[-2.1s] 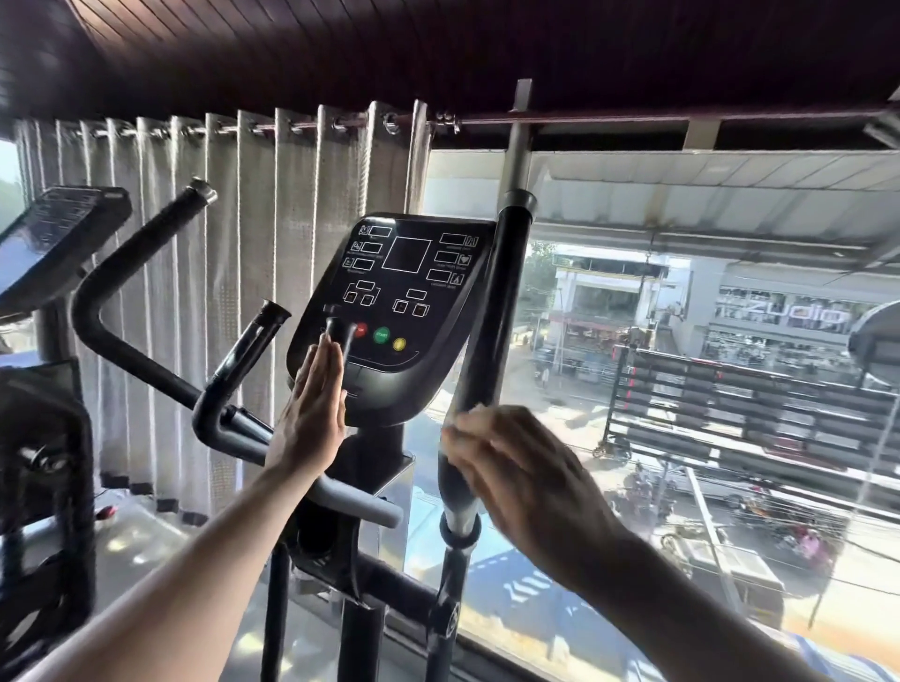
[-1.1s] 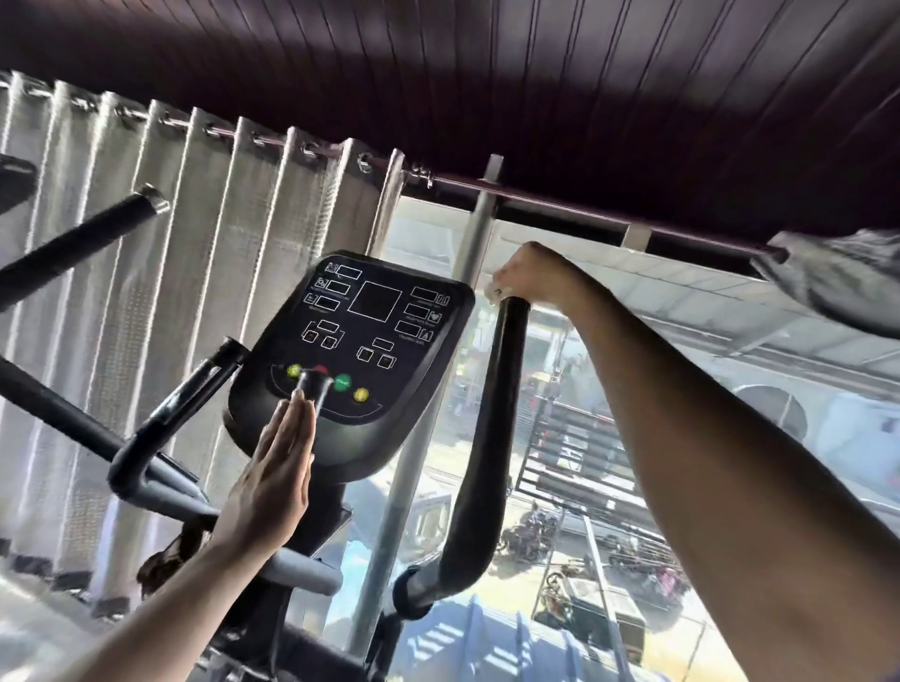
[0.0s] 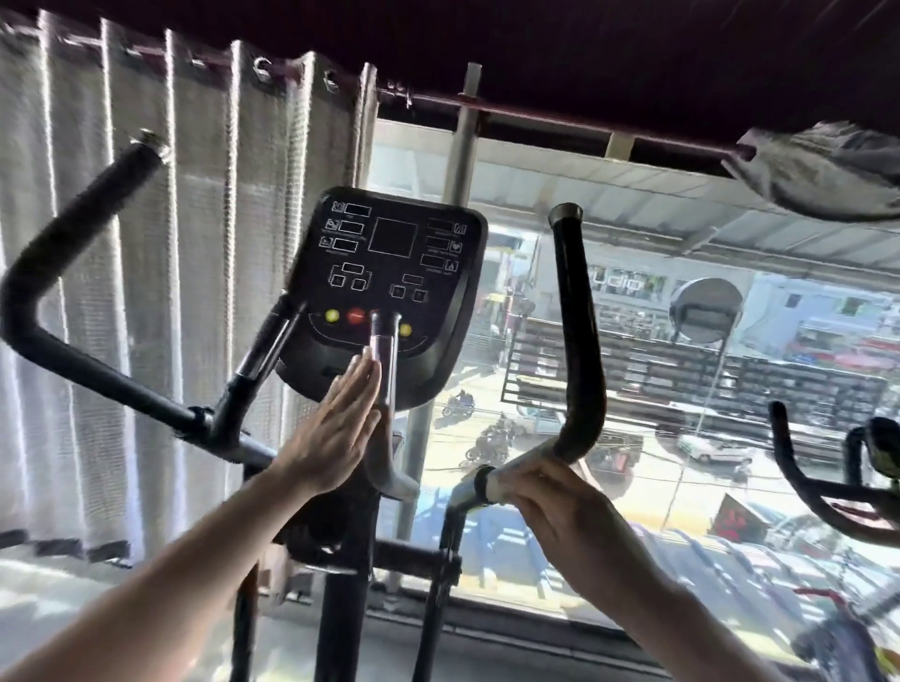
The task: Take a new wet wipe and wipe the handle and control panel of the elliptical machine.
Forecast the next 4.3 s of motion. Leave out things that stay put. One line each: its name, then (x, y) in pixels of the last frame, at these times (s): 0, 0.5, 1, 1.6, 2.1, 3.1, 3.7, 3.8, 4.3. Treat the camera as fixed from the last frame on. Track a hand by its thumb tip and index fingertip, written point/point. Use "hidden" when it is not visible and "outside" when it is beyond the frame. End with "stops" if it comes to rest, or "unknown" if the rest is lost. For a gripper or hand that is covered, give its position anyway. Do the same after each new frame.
white wet wipe: (494, 488) (418, 383) (381, 325) (376, 360) (389, 350) hidden (386, 362) (369, 341) (365, 392)
left hand: (376, 412)/(371, 362) (296, 351)/(278, 303) (282, 359)/(281, 309) (276, 361)/(278, 314) (273, 359)/(275, 313) (272, 359)/(274, 313) (276, 359)/(279, 312) stops
right hand: (513, 500)/(498, 484) (425, 386)/(424, 374) (400, 330)/(387, 321) (390, 371)/(383, 362) (400, 363)/(396, 355) (405, 336)/(348, 371) (372, 400)/(359, 366) (370, 378)/(354, 353) (361, 436)/(364, 436)

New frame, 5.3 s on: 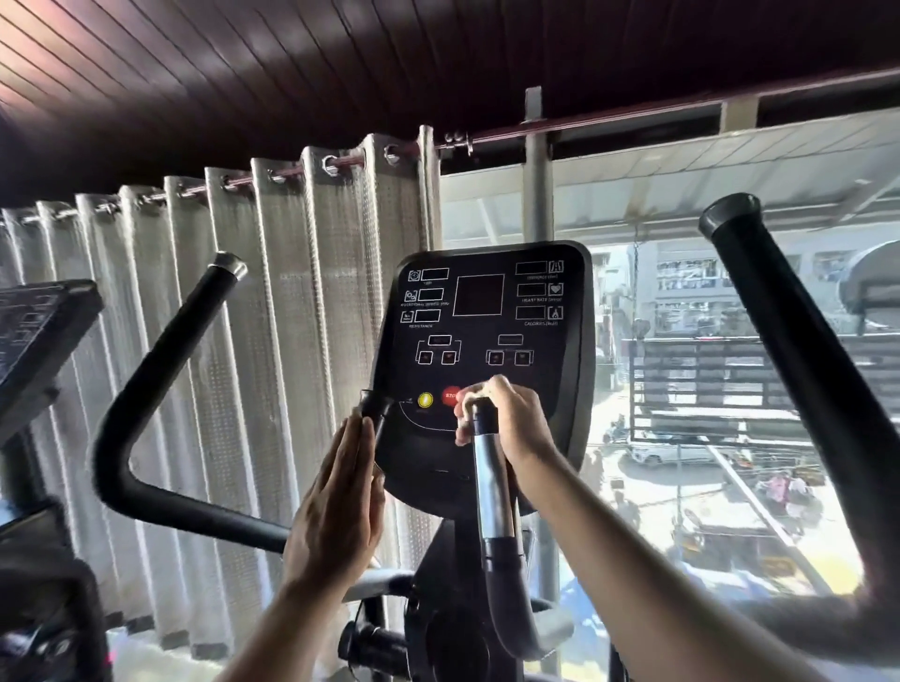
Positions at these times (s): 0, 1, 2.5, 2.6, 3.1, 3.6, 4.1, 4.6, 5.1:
white wet wipe: (472, 398) (468, 432) outside hidden hidden hidden hidden hidden hidden
right hand: (488, 391)/(461, 412) (519, 400)/(463, 423) outside unknown

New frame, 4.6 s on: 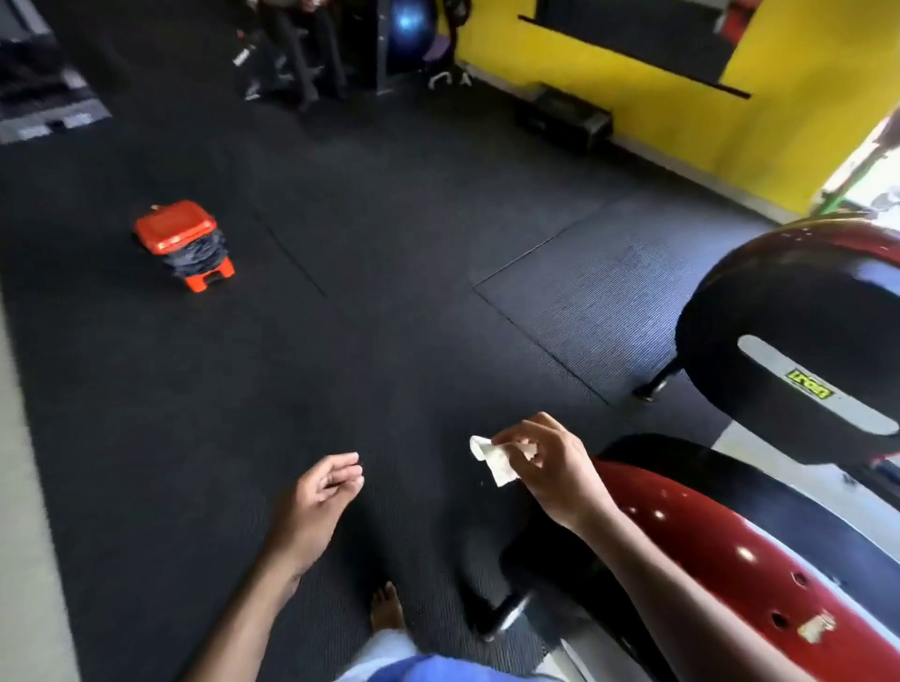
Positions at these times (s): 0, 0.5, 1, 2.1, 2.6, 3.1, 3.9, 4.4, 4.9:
white wet wipe: (496, 458) (565, 314) (724, 247) outside outside hidden hidden hidden hidden
left hand: (360, 473)/(365, 452) (490, 302)/(499, 294) (671, 232)/(680, 230) outside outside unknown
right hand: (505, 439)/(494, 434) (581, 314)/(581, 310) (738, 260)/(738, 248) outside outside unknown

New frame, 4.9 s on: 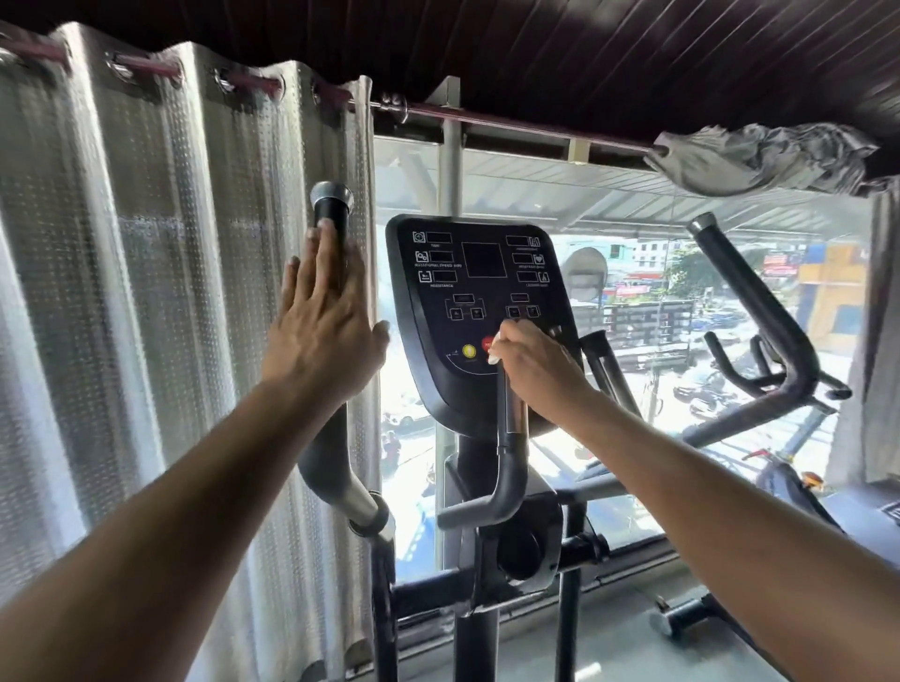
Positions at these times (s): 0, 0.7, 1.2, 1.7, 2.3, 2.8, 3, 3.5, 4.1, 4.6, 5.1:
white wet wipe: (494, 354) (501, 358) (504, 405) (531, 449) (493, 422) (501, 368) (504, 337) (501, 379) (472, 349) (525, 338) (529, 356)
left hand: (383, 312)/(344, 226) (387, 318)/(335, 234) (388, 324)/(335, 238) (378, 327)/(337, 240) (384, 332)/(338, 242) (393, 331)/(336, 245) (390, 331)/(336, 244) (391, 329)/(337, 244) stops
right hand: (513, 360)/(500, 357) (515, 360)/(510, 366) (530, 422)/(504, 408) (536, 455)/(535, 437) (528, 390)/(497, 415) (514, 395)/(495, 392) (516, 382)/(494, 363) (521, 403)/(496, 397) (490, 342)/(503, 359) (525, 346)/(518, 350) (524, 356)/(496, 353)

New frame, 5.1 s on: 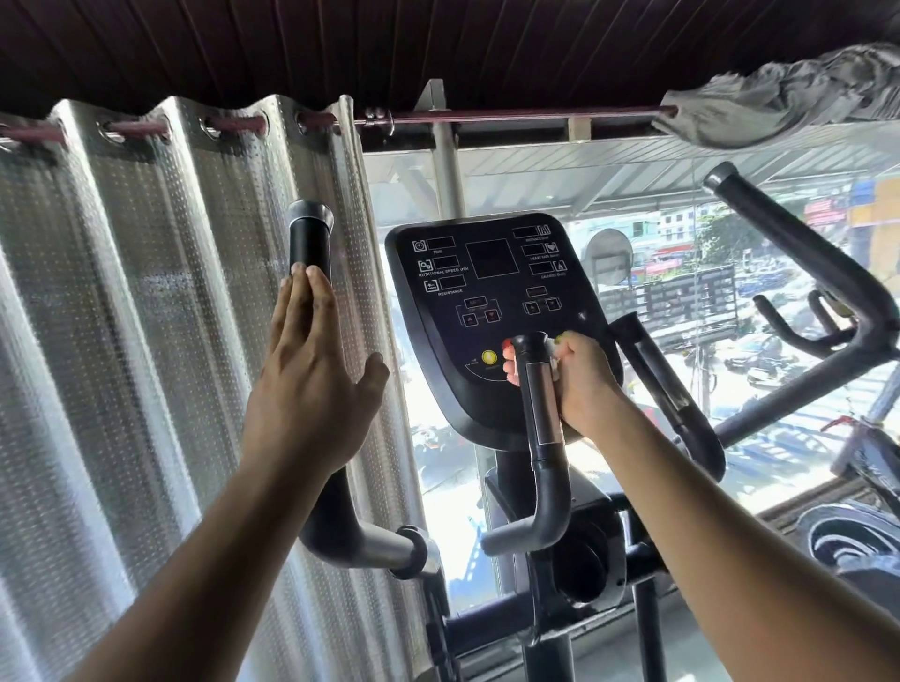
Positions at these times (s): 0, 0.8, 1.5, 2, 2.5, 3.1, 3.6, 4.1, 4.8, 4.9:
white wet wipe: (553, 353) hidden hidden hidden (556, 397) (344, 192) (285, 231) (275, 236) (310, 282) (301, 284)
left hand: (377, 345)/(307, 258) (370, 341)/(305, 256) (368, 340)/(302, 256) (334, 349)/(299, 260) (340, 372)/(287, 291) (340, 415)/(294, 336) (336, 424)/(293, 348) (331, 437)/(296, 364) (281, 243)/(303, 198) (299, 232)/(325, 193)
right hand: (546, 354)/(516, 355) (540, 370)/(520, 387) (513, 401)/(519, 384) (528, 483)/(507, 484) (562, 402)/(537, 410) (360, 173)/(340, 167) (302, 226)/(301, 234) (297, 222)/(291, 227) (320, 281)/(316, 275) (310, 282)/(299, 277)

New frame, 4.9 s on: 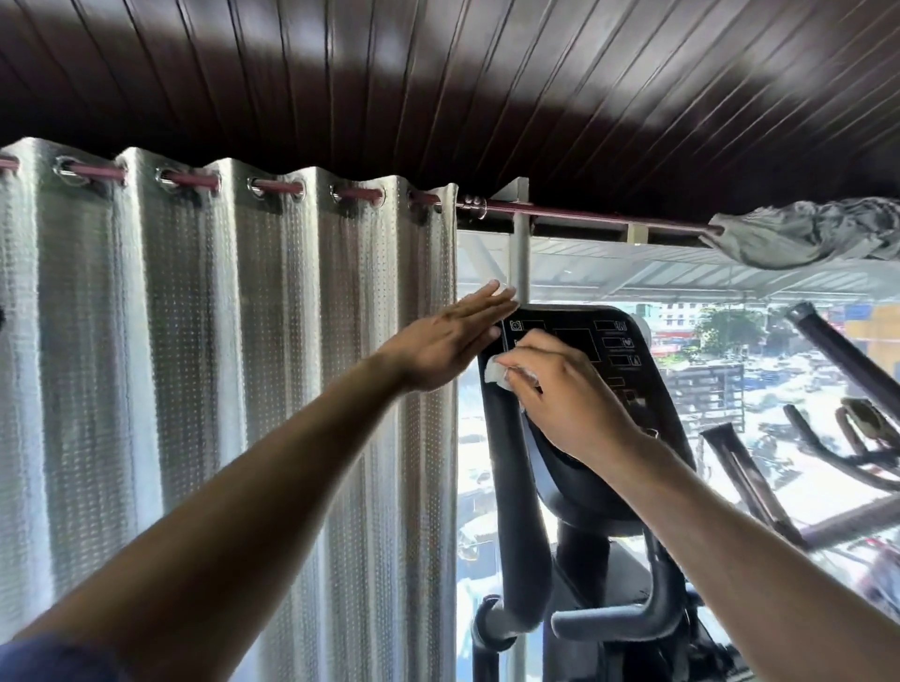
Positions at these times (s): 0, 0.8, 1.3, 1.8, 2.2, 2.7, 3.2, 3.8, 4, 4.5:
white wet wipe: (499, 373) (519, 410) (475, 410) (492, 447) (481, 447) (563, 593) (527, 614) (502, 638) (517, 630) (518, 630)
left hand: (496, 327)/(510, 295) (492, 320)/(509, 306) (497, 317)/(511, 305) (517, 352)/(536, 336) (528, 378)/(545, 354) (557, 409)/(531, 351) (553, 413)/(526, 357) (522, 425)/(504, 365) stops
right hand: (509, 373)/(497, 366) (518, 401)/(507, 389) (502, 416)/(476, 418) (497, 450)/(491, 454) (491, 445)/(489, 446) (581, 605)/(574, 584) (518, 616)/(540, 619) (506, 638)/(511, 636) (514, 634)/(519, 627) (519, 629)/(520, 622)

